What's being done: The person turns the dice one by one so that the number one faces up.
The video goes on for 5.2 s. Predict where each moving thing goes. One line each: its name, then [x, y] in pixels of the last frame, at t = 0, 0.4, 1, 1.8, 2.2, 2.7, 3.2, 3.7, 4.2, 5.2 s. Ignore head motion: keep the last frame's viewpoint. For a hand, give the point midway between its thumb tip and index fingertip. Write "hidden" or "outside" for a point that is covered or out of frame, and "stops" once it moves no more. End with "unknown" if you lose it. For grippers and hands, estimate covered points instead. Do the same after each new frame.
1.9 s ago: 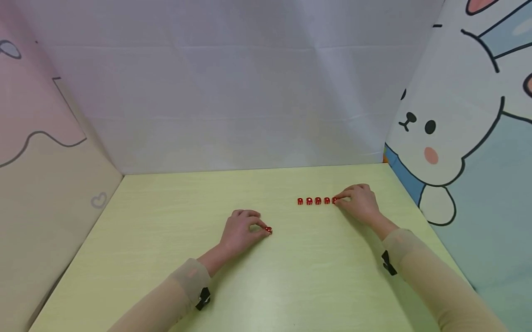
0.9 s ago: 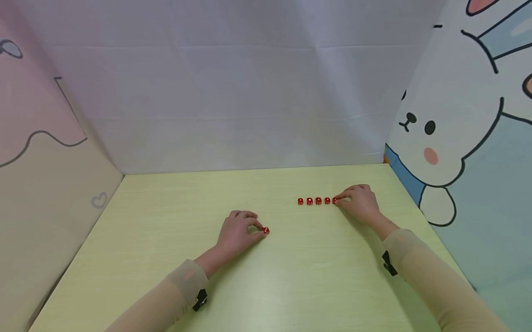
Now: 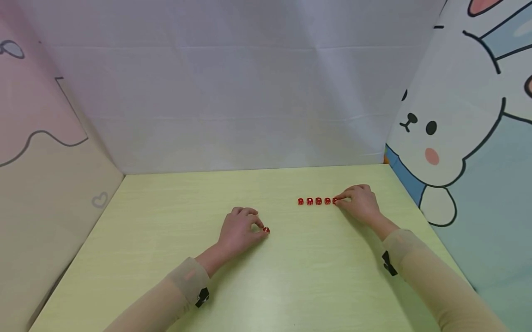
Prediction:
small red die with white pips: [267, 231] [266, 230] [266, 228] [268, 225] [272, 219] [275, 229] [275, 235] [273, 234] [271, 232] [271, 229]
left hand: [264, 232] [263, 232] [263, 231] [265, 227] [269, 222] [271, 231] [272, 237] [270, 235] [268, 234] [263, 227]

